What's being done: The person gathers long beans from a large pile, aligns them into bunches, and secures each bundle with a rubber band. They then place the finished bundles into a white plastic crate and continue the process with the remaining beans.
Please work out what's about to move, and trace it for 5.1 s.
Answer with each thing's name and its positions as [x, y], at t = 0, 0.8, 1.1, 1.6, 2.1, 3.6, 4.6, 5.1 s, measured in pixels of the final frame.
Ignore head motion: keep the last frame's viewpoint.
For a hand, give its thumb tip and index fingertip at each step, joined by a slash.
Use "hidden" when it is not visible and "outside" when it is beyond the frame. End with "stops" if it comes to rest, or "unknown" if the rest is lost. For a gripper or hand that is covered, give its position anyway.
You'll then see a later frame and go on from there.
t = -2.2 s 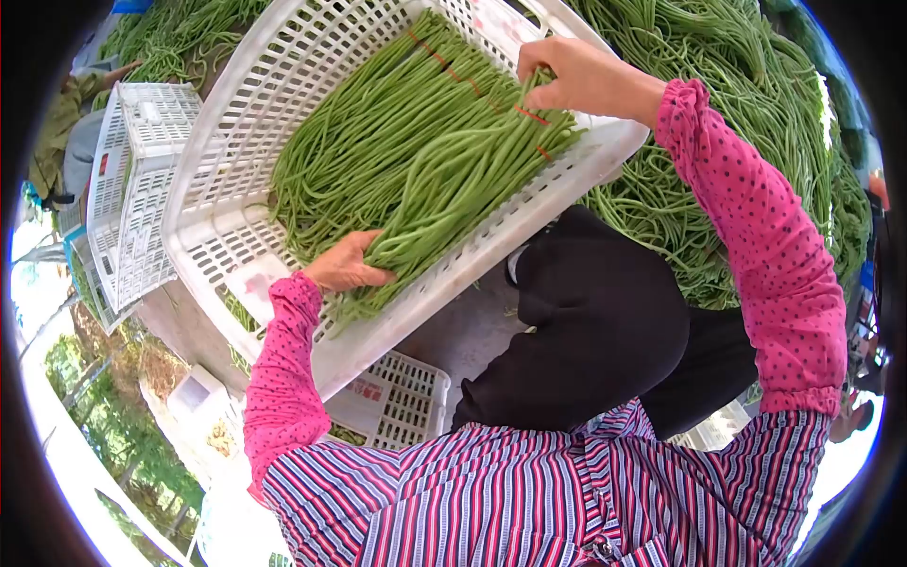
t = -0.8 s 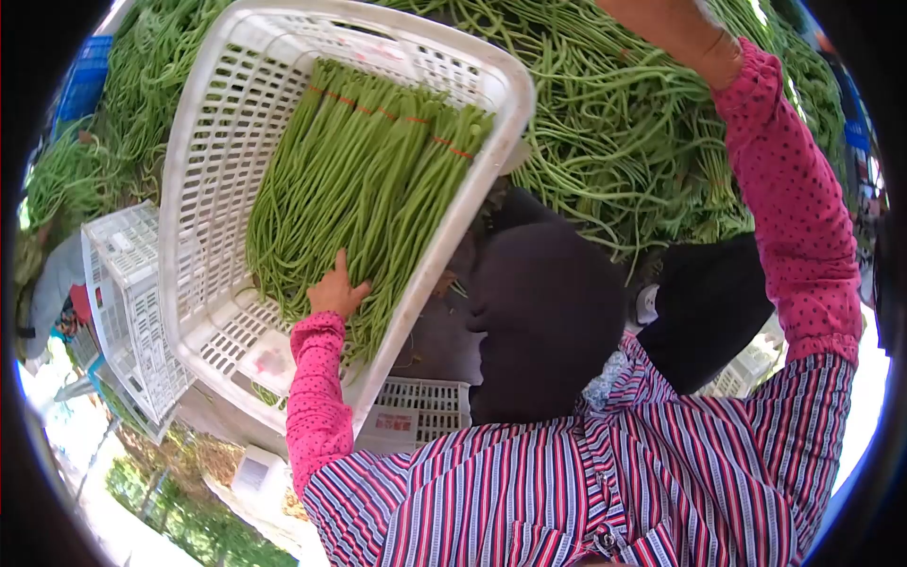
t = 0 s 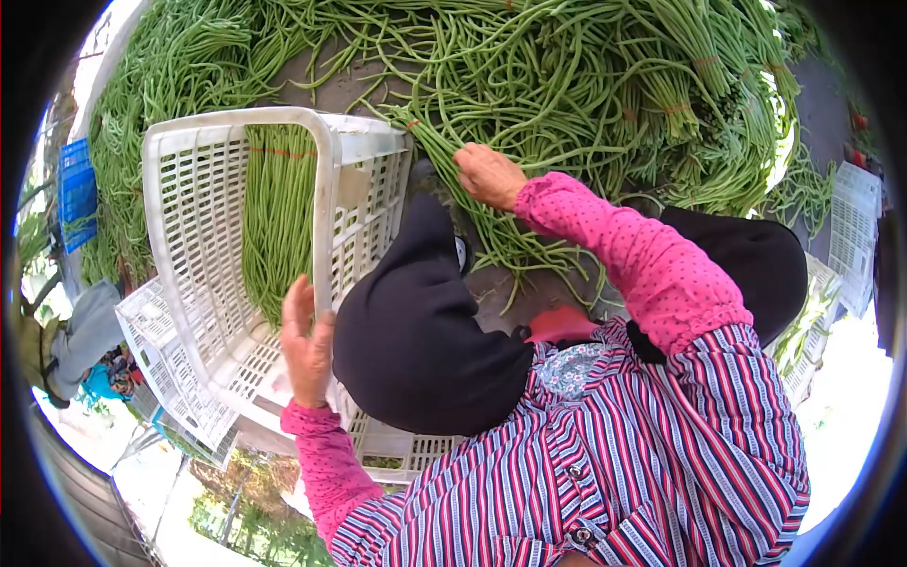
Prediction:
banded bundle of long beans: hidden outside [666, 8] [762, 112] [759, 409] [607, 93] [668, 210] [587, 149]
thick pale long bean: hidden hidden hidden hidden [718, 486] [606, 244] [851, 168] [768, 123]
left hand: [327, 309]/[306, 282] [331, 294]/[306, 291] [328, 302]/[303, 295] [235, 271]/[220, 258] [714, 395]/[803, 349] unknown
right hand: [464, 172]/[465, 166] [641, 34]/[655, 16] [686, 61]/[706, 51] [761, 178]/[727, 155] [757, 474]/[744, 421] [645, 325]/[623, 304] [856, 179]/[795, 162] [758, 144]/[702, 117]

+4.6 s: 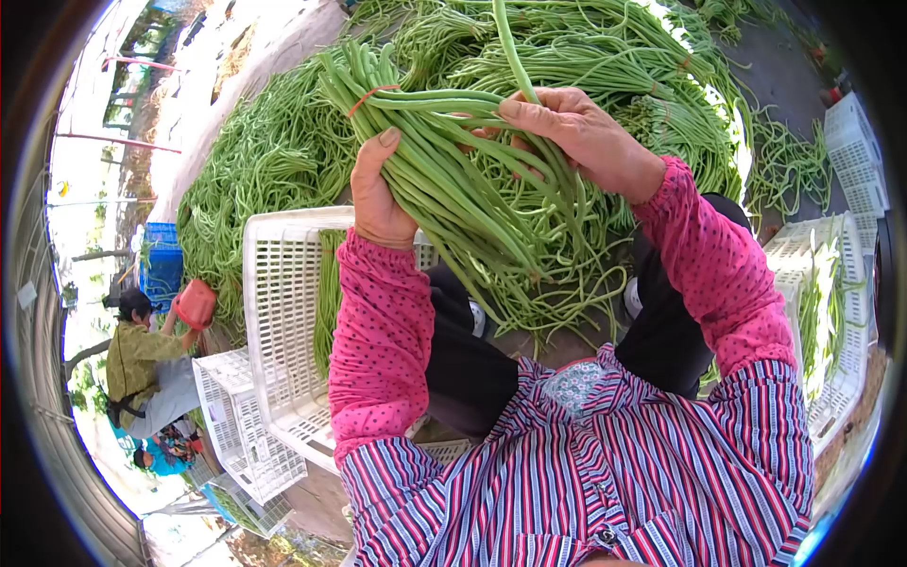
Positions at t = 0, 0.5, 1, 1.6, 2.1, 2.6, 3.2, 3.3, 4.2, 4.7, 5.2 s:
banded bundle of long beans: [446, 177] [448, 176] [451, 176] [462, 188] [468, 190] [462, 157] [458, 157] [456, 162] [484, 152] [482, 155] [435, 142]
thick pale long bean: [530, 96] [523, 116] [540, 110] [561, 83] [502, 135] [511, 131] [507, 125] [484, 133] [504, 90] [515, 59] [560, 86]
left hand: [385, 129]/[406, 92] [383, 127]/[410, 102] [382, 140]/[421, 113] [410, 139]/[425, 131] [419, 130]/[434, 122] [420, 124]/[436, 113] [427, 118]/[440, 116] [417, 119]/[431, 110] [455, 117]/[456, 101] [453, 160]/[473, 107] [365, 100]/[438, 85]
right hand: [506, 105]/[497, 128] [490, 134]/[504, 137] [504, 139]/[504, 147] [525, 100]/[527, 105] [485, 149]/[493, 153] [485, 175]/[492, 138] [489, 148]/[492, 147] [477, 160]/[472, 154] [465, 132]/[483, 96] [456, 103]/[445, 104] [510, 89]/[505, 110]

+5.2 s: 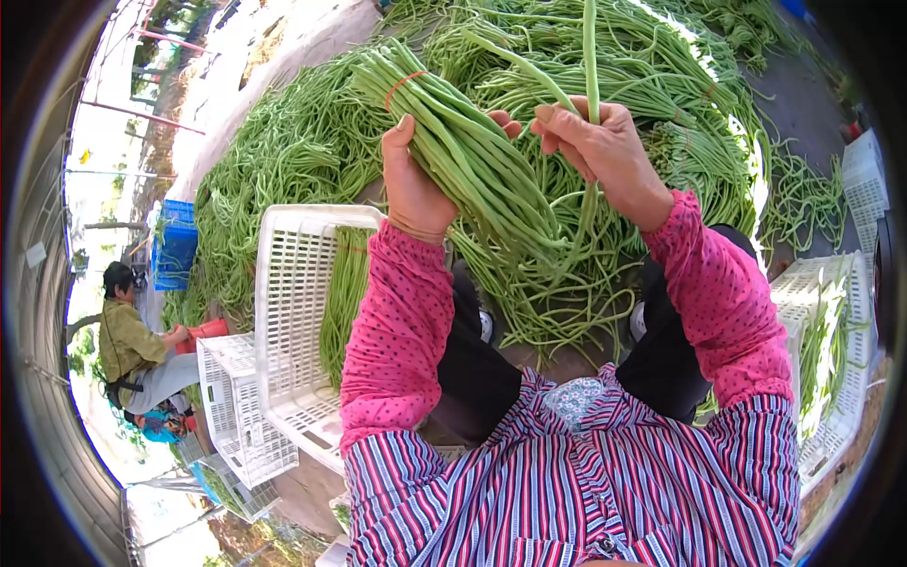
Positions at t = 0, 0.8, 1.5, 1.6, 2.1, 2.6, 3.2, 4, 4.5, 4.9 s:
banded bundle of long beans: [468, 156] [467, 160] [479, 148] [481, 157] [486, 194] [481, 196] [536, 181] [485, 216] [423, 187] [376, 150]
thick pale long bean: [592, 113] [549, 148] [531, 130] [542, 117] [632, 113] hidden hidden hidden hidden hidden
single long bean: [553, 88] [515, 142] [506, 119] [524, 123] [601, 101] hidden hidden hidden hidden hidden
left hand: [404, 110]/[476, 101] [407, 112]/[443, 109] [439, 104]/[447, 100] [446, 116]/[458, 111] [426, 163]/[443, 147] [403, 154]/[422, 138] [439, 129]/[465, 96] [424, 134]/[445, 126] [311, 112]/[324, 104] [278, 78]/[284, 64]
right hand: [544, 112]/[537, 132] [515, 157]/[521, 186] [491, 165]/[491, 154] [504, 159]/[504, 152] [597, 119]/[585, 140] unknown

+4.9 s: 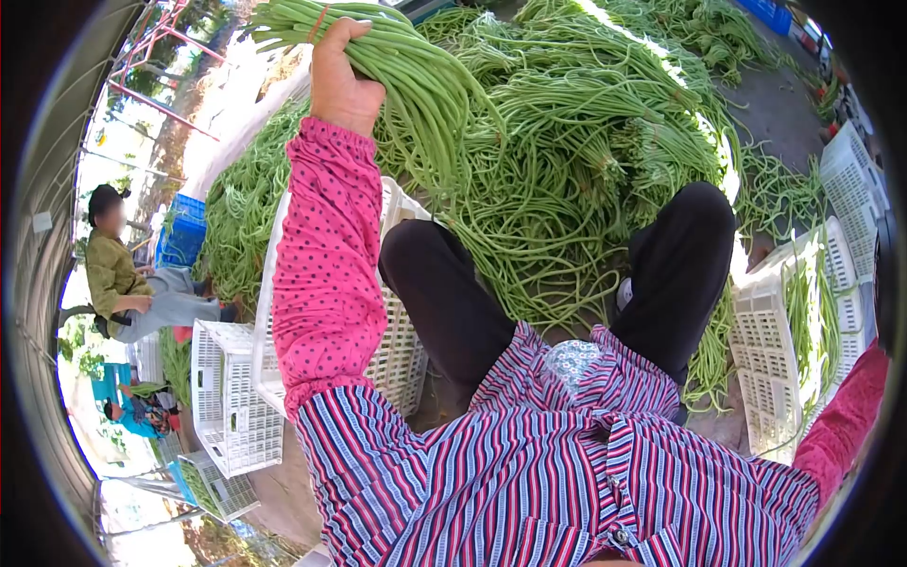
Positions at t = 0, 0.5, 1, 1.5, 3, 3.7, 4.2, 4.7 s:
banded bundle of long beans: [414, 82] [438, 59] [519, 101] [506, 32] [512, 49] [563, 59] [569, 71] [537, 117]
left hand: [360, 23]/[363, 18] [394, 7]/outside [485, 64]/[494, 25] [407, 86]/[386, 35] [581, 91]/[550, 67] [534, 75]/[543, 49] [615, 107]/[602, 88] [555, 109]/[557, 91]

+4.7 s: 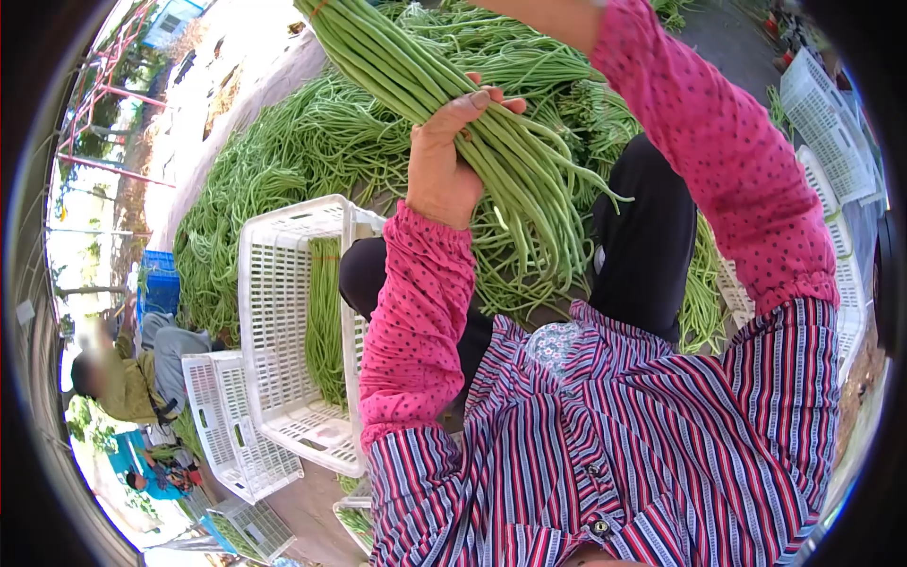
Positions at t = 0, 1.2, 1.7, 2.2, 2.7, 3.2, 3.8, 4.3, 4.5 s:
banded bundle of long beans: [461, 113] [373, 152] [362, 149] [367, 149] [351, 145] [290, 124] [240, 171] [295, 159] [332, 153]
left hand: [477, 101]/[477, 80] [324, 122]/[327, 124] [316, 122]/[317, 123] [289, 132]/[297, 127] [236, 144]/[246, 131] [194, 136]/[205, 114] [195, 169]/[201, 159] [249, 139]/[255, 131] [284, 123]/[290, 122]
right hand: outside [551, 275]/[562, 259] [442, 164]/[454, 155] [473, 289]/[494, 280] [525, 182]/[523, 170] [411, 198]/[409, 176] [398, 220]/[408, 212] [384, 217]/[388, 210] [417, 219]/[420, 214]

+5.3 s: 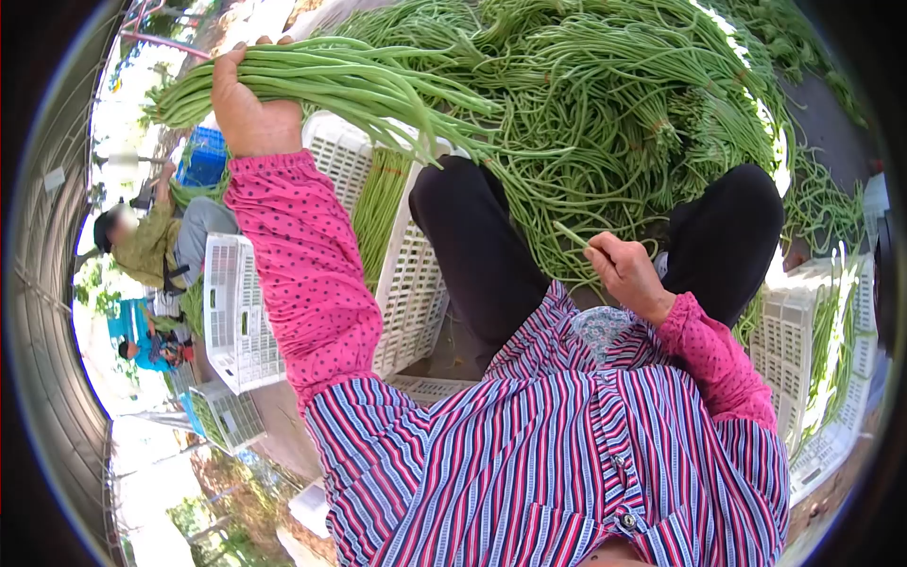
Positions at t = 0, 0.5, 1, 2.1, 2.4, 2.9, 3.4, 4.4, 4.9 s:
banded bundle of long beans: [319, 78] [162, 272] [379, 229] [385, 224] [377, 212] [364, 224] [364, 224] [364, 224] hidden
banded bundle of long beans: hidden hidden hidden [661, 82] [661, 82] [661, 82] [663, 90] [601, 176] [499, 109]
short bean piece: [574, 237] [550, 244] hidden [540, 220] [537, 224] hidden hidden hidden hidden
left hand: [239, 52]/[247, 48] [180, 261]/[177, 259] [375, 241]/[363, 229] [415, 192]/[399, 187] [412, 195]/[397, 187] [382, 151]/[380, 157] [433, 162]/[407, 151] [655, 171]/[655, 102] [502, 15]/outside
right hand: [590, 253]/[594, 252] [562, 252]/[567, 252] [555, 225]/[561, 231] [547, 224]/[555, 229] [546, 237]/[559, 238] [696, 75]/[706, 77] [714, 90]/[723, 80] [653, 163]/[656, 206] [680, 65]/[676, 64]

